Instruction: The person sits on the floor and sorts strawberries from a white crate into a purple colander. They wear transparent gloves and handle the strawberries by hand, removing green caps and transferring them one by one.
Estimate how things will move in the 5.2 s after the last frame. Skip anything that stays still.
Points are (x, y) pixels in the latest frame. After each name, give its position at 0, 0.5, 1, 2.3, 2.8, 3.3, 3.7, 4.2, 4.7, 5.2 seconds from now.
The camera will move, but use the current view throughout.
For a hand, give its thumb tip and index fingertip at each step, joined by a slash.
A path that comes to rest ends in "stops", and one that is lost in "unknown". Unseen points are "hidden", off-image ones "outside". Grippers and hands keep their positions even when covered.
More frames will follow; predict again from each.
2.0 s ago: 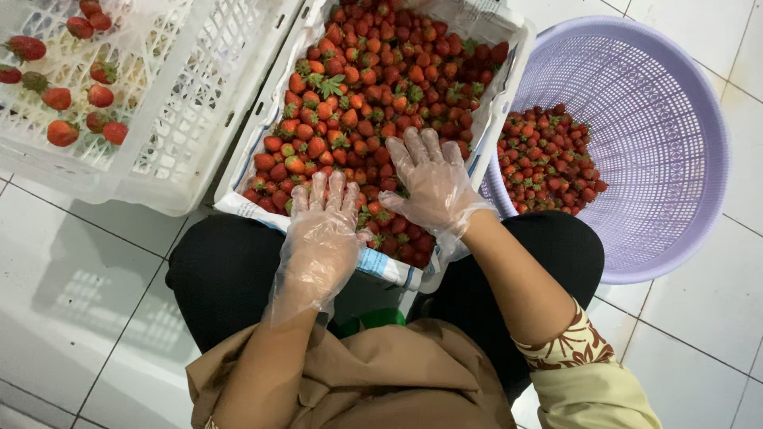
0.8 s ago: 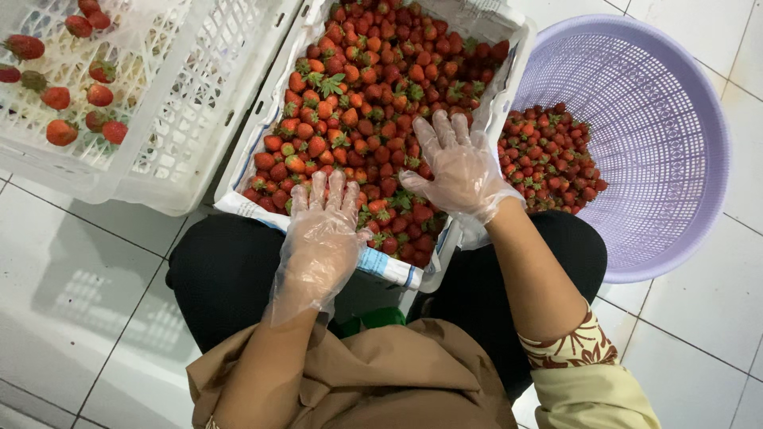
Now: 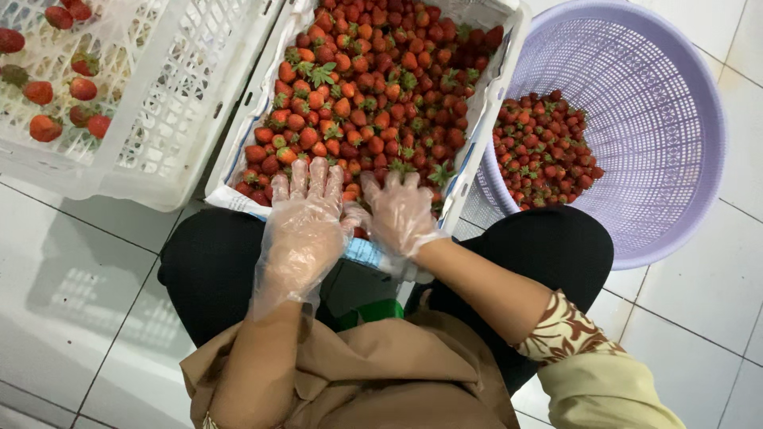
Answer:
pair of strawberries: hidden hidden hidden hidden hidden (431, 125) (431, 148) (397, 174) (416, 165) (426, 167)
left hand: (352, 221)/(334, 168) (352, 220)/(329, 167) (359, 194)/(338, 153) (313, 152)/(328, 128) (339, 154)/(346, 127) (328, 150)/(357, 118) (335, 146)/(367, 120) (329, 160)/(346, 134) (325, 152)/(352, 128) (326, 153)/(344, 131)
right hand: (347, 210)/(369, 178) (360, 214)/(380, 191) (358, 215)/(376, 191) (382, 136)/(374, 111) (378, 150)/(376, 121) (455, 109)/(425, 88) (394, 168)/(386, 144) (372, 195)/(357, 157) (417, 120)/(397, 140) (436, 149)/(373, 118)

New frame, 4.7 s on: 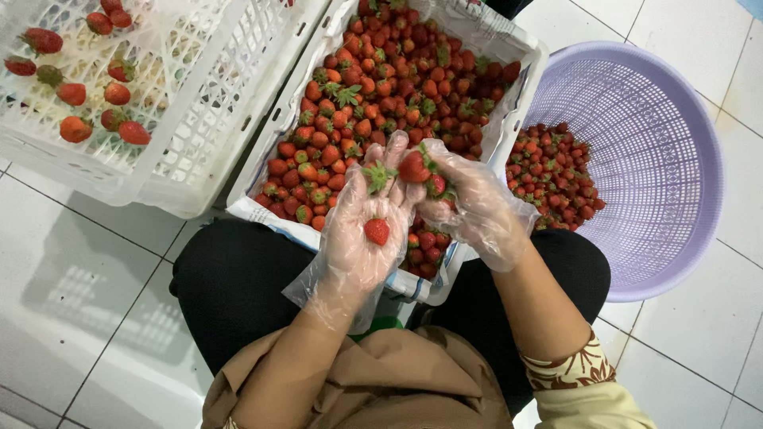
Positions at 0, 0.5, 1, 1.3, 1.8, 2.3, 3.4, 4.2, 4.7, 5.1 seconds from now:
handful of strawberries: (377, 203) (374, 188) (372, 185) (377, 186) (378, 185) (385, 188) (389, 187) (386, 202) (558, 162) hidden
pair of strawberries: (434, 187) (447, 191) (451, 177) (453, 174) (453, 181) (467, 168) (470, 177) hidden hidden hidden
left hand: (351, 171)/(378, 150) (350, 172)/(368, 152) (352, 171)/(373, 155) (356, 172)/(376, 155) (359, 174)/(379, 159) (365, 176)/(380, 150) (368, 175)/(403, 156) (315, 196)/(361, 139) (210, 199)/(246, 128) (176, 192)/(201, 123)
right hand: (437, 144)/(417, 162) (459, 175)/(398, 142) (468, 131)/(414, 140) (471, 127)/(427, 138) (472, 147)/(430, 149) (491, 119)/(460, 131) (456, 129)/(455, 123) (412, 150)/(381, 164) (577, 129)/(564, 130) (482, 138)/(465, 121)

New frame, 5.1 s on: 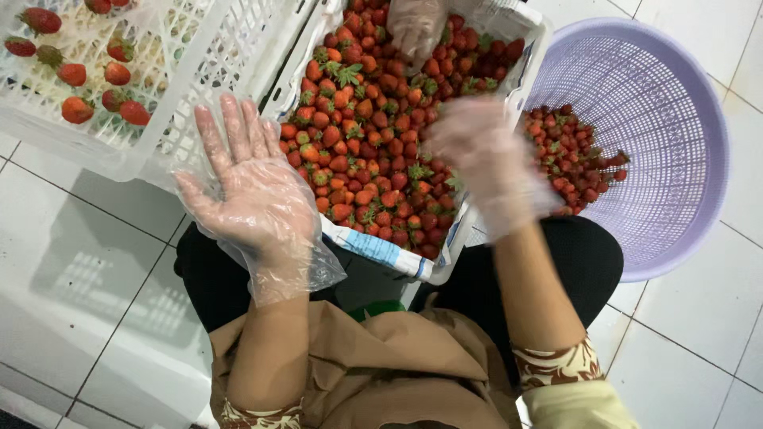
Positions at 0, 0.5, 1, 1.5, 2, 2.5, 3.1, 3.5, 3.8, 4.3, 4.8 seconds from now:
handful of strawberries: hidden hidden hidden (379, 175) (405, 174) (422, 176) hidden hidden hidden hidden hidden
left hand: (177, 176)/(203, 108) (192, 164)/(225, 109) (230, 152)/(266, 109) (264, 157)/(289, 123) (346, 162)/(363, 132) (334, 164)/(366, 126) (279, 162)/(307, 112) (208, 162)/(229, 106) (223, 162)/(252, 109) (238, 158)/(267, 110) (259, 155)/(289, 110)
right hand: (486, 124)/(469, 107) (365, 237)/(339, 226) (363, 238)/(341, 210) (361, 159)/(355, 153) (434, 144)/(399, 112) (455, 145)/(419, 127) (602, 118)/(545, 107) (382, 238)/(352, 209) (411, 239)/(375, 226) (399, 229)/(377, 225) (383, 200)/(376, 180)

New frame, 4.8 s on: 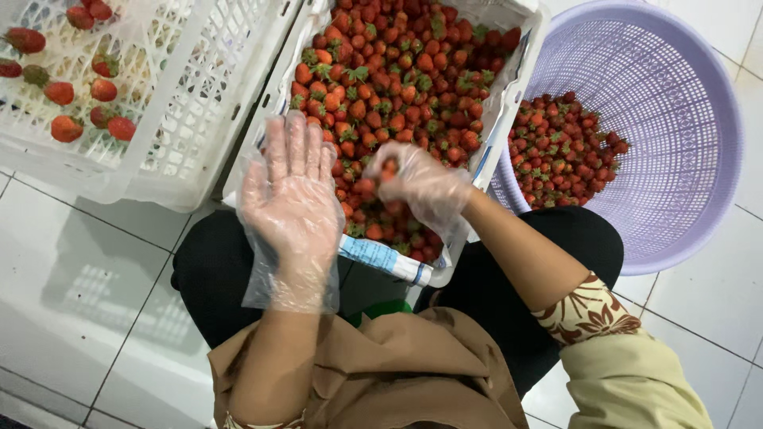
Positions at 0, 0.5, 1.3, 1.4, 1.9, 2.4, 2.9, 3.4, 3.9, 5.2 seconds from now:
handful of strawberries: (386, 174) (391, 168) (374, 174) (372, 174) (349, 169) (356, 177) (354, 183) (355, 186) (352, 201) (393, 180)
red strawberry: hidden (403, 154) (393, 156) (392, 152) (290, 124) (160, 87) outside stops
left hand: (248, 159)/(277, 111) (332, 156)/(352, 134) (328, 153)/(336, 125) (323, 154)/(332, 124) (319, 147)/(343, 134) (317, 151)/(334, 129) (320, 151)/(339, 124) (315, 149)/(348, 115) (313, 154)/(356, 118) (331, 174)/(363, 123)
right hand: (380, 196)/(372, 176) (429, 126)/(398, 127) (413, 148)/(388, 107) (409, 149)/(389, 107) (362, 154)/(361, 124) (343, 71)/(344, 37) (407, 146)/(400, 123) (449, 117)/(416, 114) (410, 150)/(402, 124) (411, 155)/(391, 135)

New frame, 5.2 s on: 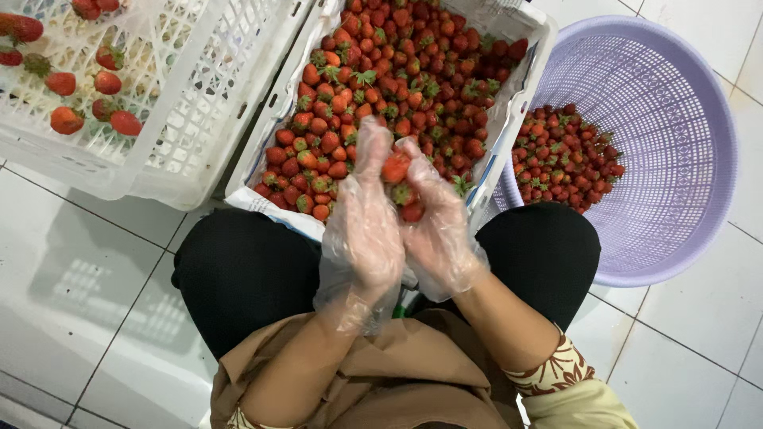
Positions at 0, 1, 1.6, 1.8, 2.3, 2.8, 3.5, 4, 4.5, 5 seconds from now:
pair of strawberries: hidden hidden hidden hidden hidden hidden hidden (403, 166) (405, 166) (419, 164)
left hand: (346, 184)/(378, 134) (235, 169)/(271, 110) (196, 169)/(228, 110) (195, 170)/(227, 109) (218, 190)/(250, 134) (246, 166)/(274, 120) (321, 162)/(340, 145) (323, 176)/(344, 146) (309, 179)/(326, 153) (312, 184)/(327, 153)
right hand: (422, 167)/(402, 145) (493, 192)/(465, 154) (410, 244)/(375, 213) (402, 249)/(376, 215) (414, 263)/(378, 217) (404, 251)/(378, 224) (386, 170)/(370, 160) (423, 162)/(416, 133) (433, 143)/(411, 128) (441, 149)/(415, 125)

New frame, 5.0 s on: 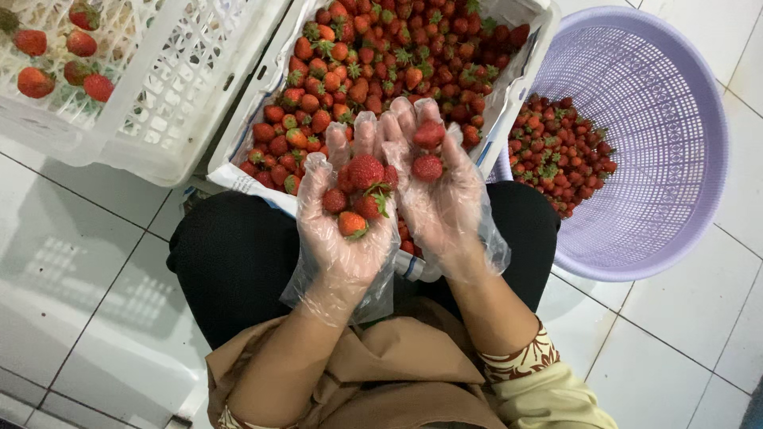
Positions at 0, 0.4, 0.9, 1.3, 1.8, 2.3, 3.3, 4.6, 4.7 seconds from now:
handful of strawberries: (359, 193) (362, 193) (357, 187) (353, 186) (348, 185) (336, 182) (356, 198) (345, 195) (345, 197)
pair of strawberries: (428, 151) (434, 153) (450, 134) hidden hidden hidden hidden hidden hidden
few strawberries: hidden hidden hidden hidden hidden (425, 158) (452, 136) (423, 151) (463, 126)
left hand: (315, 167)/(333, 134) (318, 168)/(336, 134) (318, 164)/(334, 135) (309, 158)/(327, 130) (304, 160)/(329, 128) (299, 157)/(317, 128) (323, 163)/(363, 124) (309, 160)/(345, 119) (309, 163)/(346, 121)
right hand: (453, 136)/(426, 109) (466, 131)/(427, 117) (473, 103)/(444, 108) unknown

